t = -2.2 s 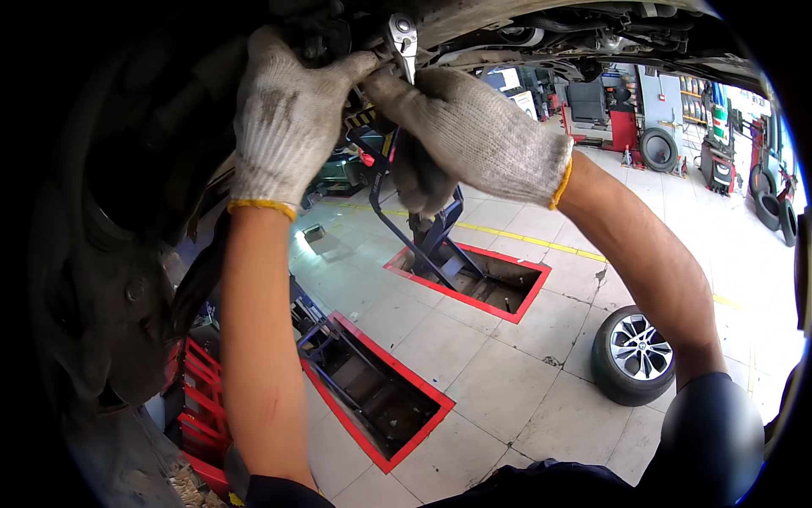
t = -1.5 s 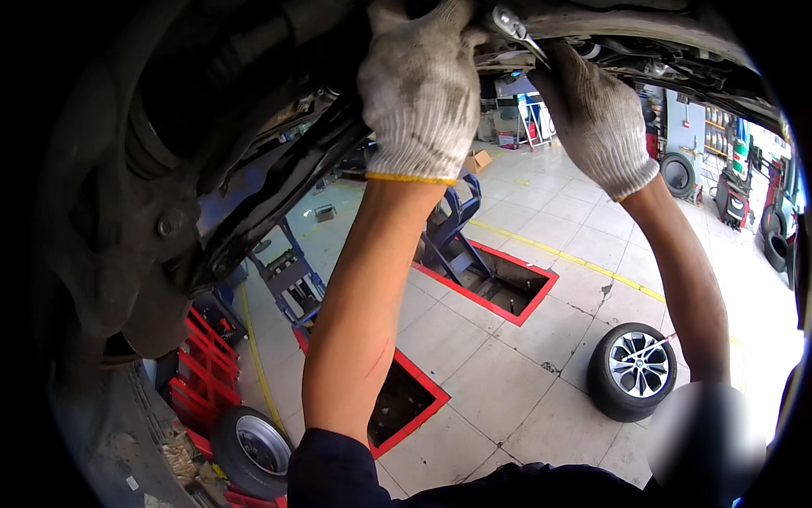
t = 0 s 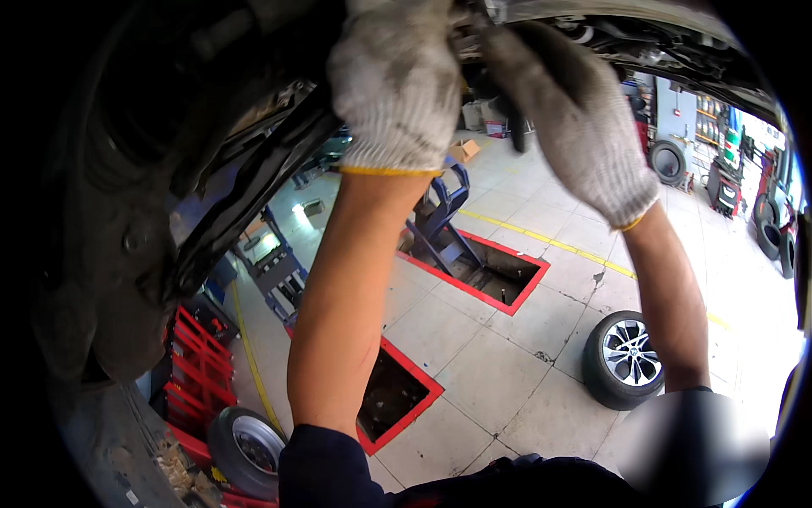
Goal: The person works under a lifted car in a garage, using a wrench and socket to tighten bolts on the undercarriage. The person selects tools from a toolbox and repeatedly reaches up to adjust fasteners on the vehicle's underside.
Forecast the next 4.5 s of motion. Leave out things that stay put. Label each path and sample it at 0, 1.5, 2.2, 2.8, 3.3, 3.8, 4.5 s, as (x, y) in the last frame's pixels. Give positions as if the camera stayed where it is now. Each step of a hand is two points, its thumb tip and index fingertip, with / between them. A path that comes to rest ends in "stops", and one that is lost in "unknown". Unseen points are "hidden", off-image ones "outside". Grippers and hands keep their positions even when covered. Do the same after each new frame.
chrome ratchet wrench with deep socket: (486, 19) (483, 34) (506, 30) (492, 39) (518, 24) (479, 34) (477, 23)
left hand: outside (440, 21)/outside (433, 31)/outside (439, 25)/outside (433, 31)/outside (438, 22)/outside outside
right hand: (506, 67)/(496, 46) (501, 87)/(524, 73) (543, 54)/(554, 30) (484, 107)/(506, 105) (530, 77)/(533, 73) (484, 91)/(486, 94) (504, 69)/(502, 50)

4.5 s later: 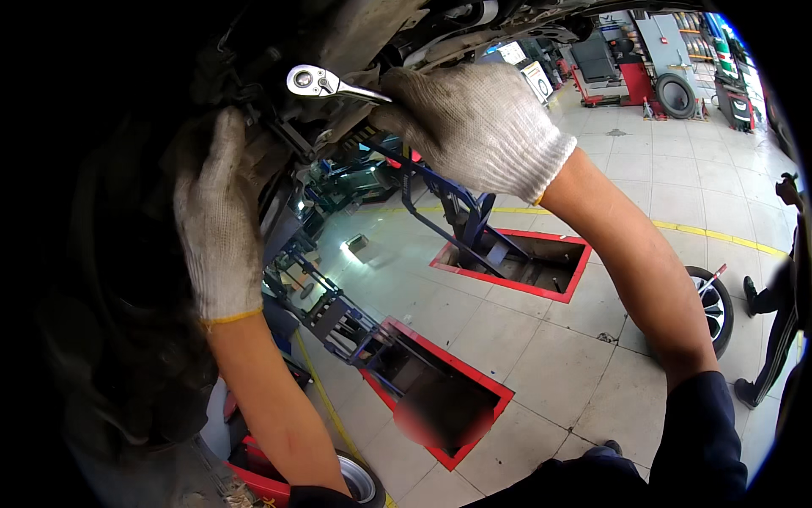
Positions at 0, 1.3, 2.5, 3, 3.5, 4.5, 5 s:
chrome ratchet wrench with deep socket: (343, 88) (297, 118) (331, 102) (330, 81) (286, 105) (327, 79) (323, 73)
left hand: (248, 114)/(247, 108) (269, 113)/(245, 108) (260, 144)/(250, 142) (279, 143)/(272, 137) (284, 156)/(276, 145) (291, 92)/(300, 76) (298, 91)/(312, 58)
right hand: (385, 120)/(386, 94) (334, 156)/(334, 188) (339, 123)/(351, 172) (352, 82)/(363, 163) (313, 95)/(313, 187) (344, 80)/(365, 155) (345, 71)/(386, 127)

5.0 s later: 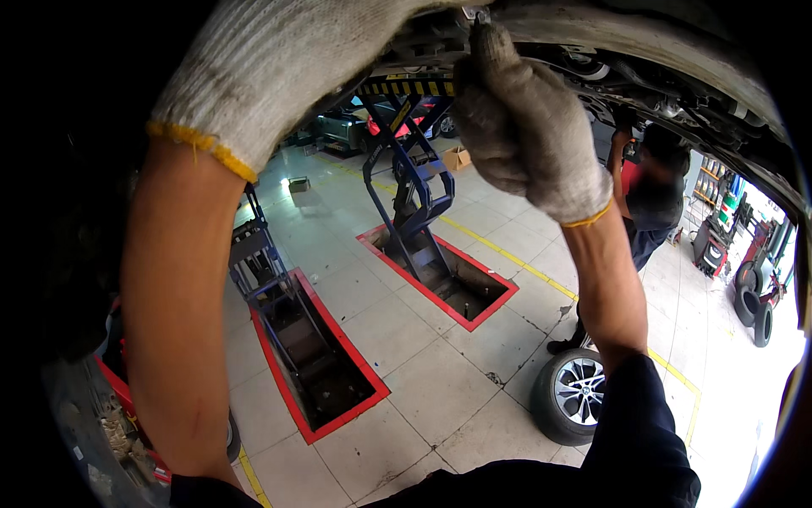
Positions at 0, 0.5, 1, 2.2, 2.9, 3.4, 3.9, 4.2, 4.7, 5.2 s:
chrome ratchet wrench with deep socket: (481, 17) hidden hidden (500, 100) (519, 158) (540, 168) (548, 171) (551, 169) (433, 135) (416, 102)
left hand: (445, 11)/outside (402, 10)/outside (372, 1)/outside (349, 45)/(344, 44) (336, 60)/(350, 49) (351, 61)/(336, 46) (345, 62)/(356, 53) (329, 66)/(361, 46) (348, 61)/(343, 58) (335, 65)/(336, 64)
right hand: (505, 34)/(487, 105) (478, 65)/(447, 97) (491, 26)/(489, 122) (423, 90)/(414, 83) (433, 125)/(418, 114) (455, 128)/(437, 120) (460, 130)/(440, 124) (461, 126)/(449, 110) (395, 120)/(406, 58) (379, 105)/(400, 47)

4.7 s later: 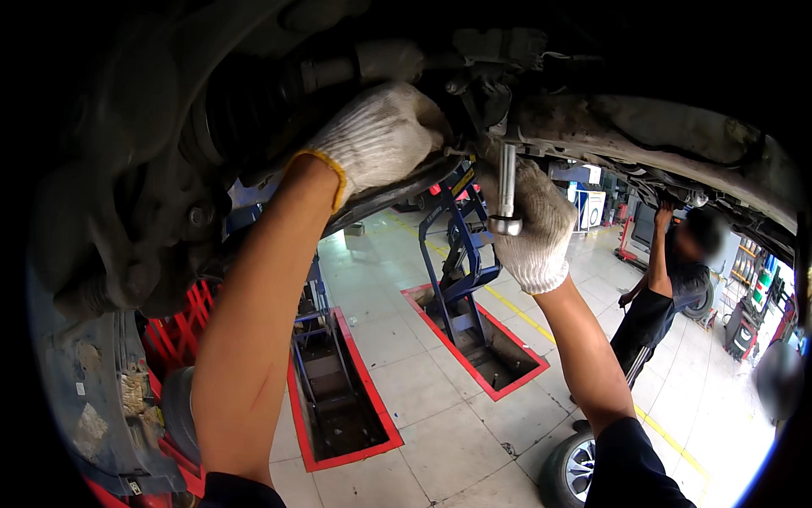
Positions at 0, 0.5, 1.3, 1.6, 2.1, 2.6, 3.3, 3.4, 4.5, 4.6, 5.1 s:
chrome ratchet wrench with deep socket: (505, 218) (494, 188) (503, 218) (478, 189) (525, 249) (522, 252) (509, 269) (501, 270) (539, 281) (547, 281) (532, 228)
left hand: (446, 142)/(439, 136) (432, 140)/(431, 139) (442, 130)/(431, 128) (428, 123)/(425, 118) (440, 145)/(445, 139) (423, 150)/(433, 133) (430, 158)/(445, 141) (434, 157)/(448, 140) (427, 136)/(420, 136) (429, 133)/(420, 132) (425, 138)/(416, 138)
right hand: (476, 200)/(493, 152) (464, 184)/(489, 139) (471, 206)/(492, 147) (450, 186)/(482, 136) (503, 190)/(501, 168) (488, 194)/(502, 164) (485, 222)/(482, 179) (490, 219)/(486, 176) (495, 235)/(497, 211) (493, 234)/(497, 210) (459, 197)/(461, 171)

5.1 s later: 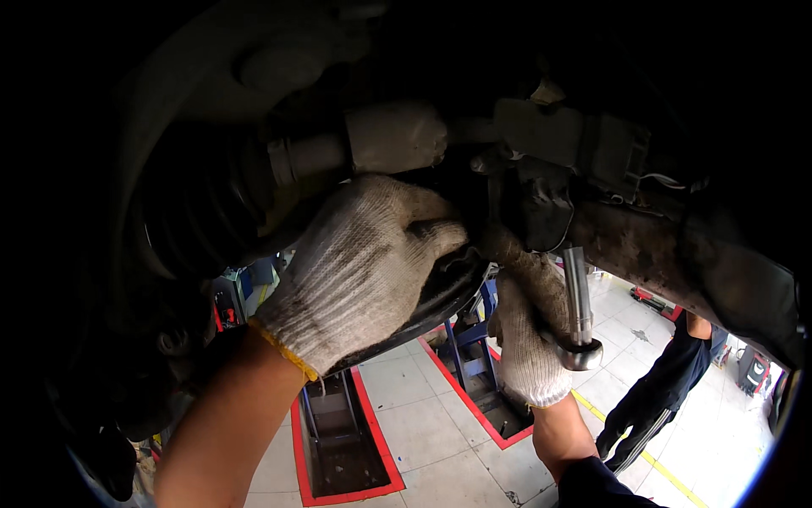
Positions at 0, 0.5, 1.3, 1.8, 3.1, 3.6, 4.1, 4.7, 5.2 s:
chrome ratchet wrench with deep socket: (579, 348) (592, 401) (561, 320) (581, 470) outside outside stops
left hand: (461, 238)/(446, 228) (459, 219)/(438, 210) (486, 234)/(470, 229) (501, 215)/(488, 223) unknown
right hand: (493, 300)/(499, 270) (513, 329)/(522, 300) (516, 307)/(539, 252) (564, 431)/(568, 405) (599, 505)/(607, 488) outside/(606, 496) stops

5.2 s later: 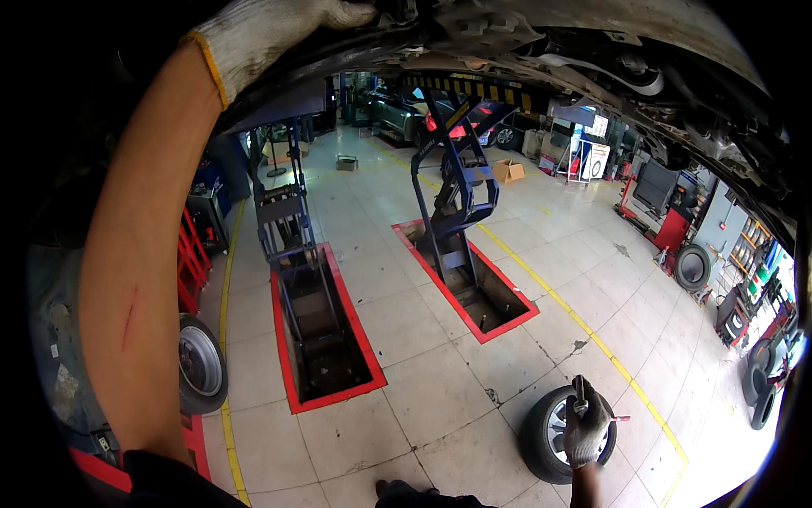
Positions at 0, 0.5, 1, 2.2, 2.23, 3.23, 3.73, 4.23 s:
chrome ratchet wrench with deep socket: (580, 403) (581, 409) (586, 411) (582, 414) (582, 416) (585, 420) (592, 321) (355, 37)
left hand: (386, 7)/(393, 6) (390, 6)/(392, 16) (391, 10)/(383, 23) outside outside outside (452, 280)/(463, 206) (372, 186)/(400, 163)
right hand: (574, 403)/(582, 383) (575, 411)/(584, 391) (580, 417)/(590, 395) (576, 419)/(583, 403) (575, 421)/(582, 404) (577, 424)/(587, 404) (602, 350)/(598, 337) (458, 50)/outside

